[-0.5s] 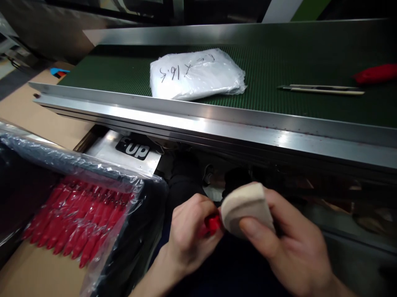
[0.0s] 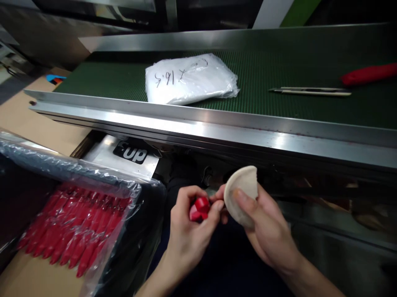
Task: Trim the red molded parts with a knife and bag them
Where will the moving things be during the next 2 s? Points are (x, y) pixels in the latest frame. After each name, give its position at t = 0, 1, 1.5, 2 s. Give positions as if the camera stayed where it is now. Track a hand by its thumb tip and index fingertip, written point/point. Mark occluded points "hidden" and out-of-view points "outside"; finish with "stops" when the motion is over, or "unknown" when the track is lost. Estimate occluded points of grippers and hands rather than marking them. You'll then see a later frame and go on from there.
beige half-round pad: (242, 195) (280, 80) (296, 65) (302, 69)
red molded plastic part: (371, 75) (371, 75) (371, 75) (368, 67)
left hand: (218, 206)/(208, 201) outside unknown
right hand: (238, 194)/(226, 191) (272, 83)/(275, 69) (303, 63)/(301, 48) (380, 58)/(383, 47)

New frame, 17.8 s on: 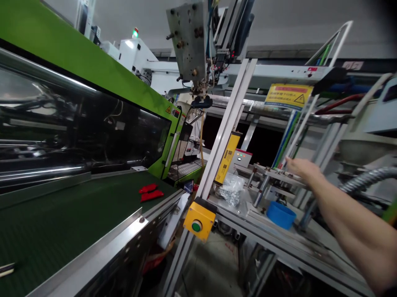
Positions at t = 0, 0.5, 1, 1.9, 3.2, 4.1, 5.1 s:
right hand: (284, 145)/(287, 148) outside outside unknown

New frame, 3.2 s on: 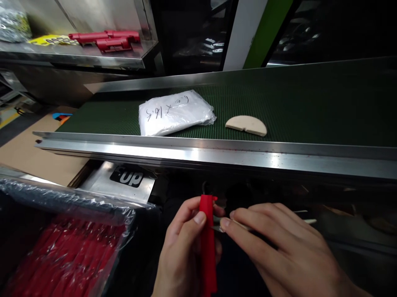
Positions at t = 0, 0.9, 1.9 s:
slim metal utility knife: (261, 224) (271, 245) (262, 211)
red molded plastic part: (208, 246) (199, 226) (205, 240)
left hand: (203, 209)/(213, 205) (195, 191)/(204, 186) (225, 219)/(213, 214)
right hand: (250, 240)/(222, 227) (262, 260)/(236, 248) (259, 221)/(234, 207)

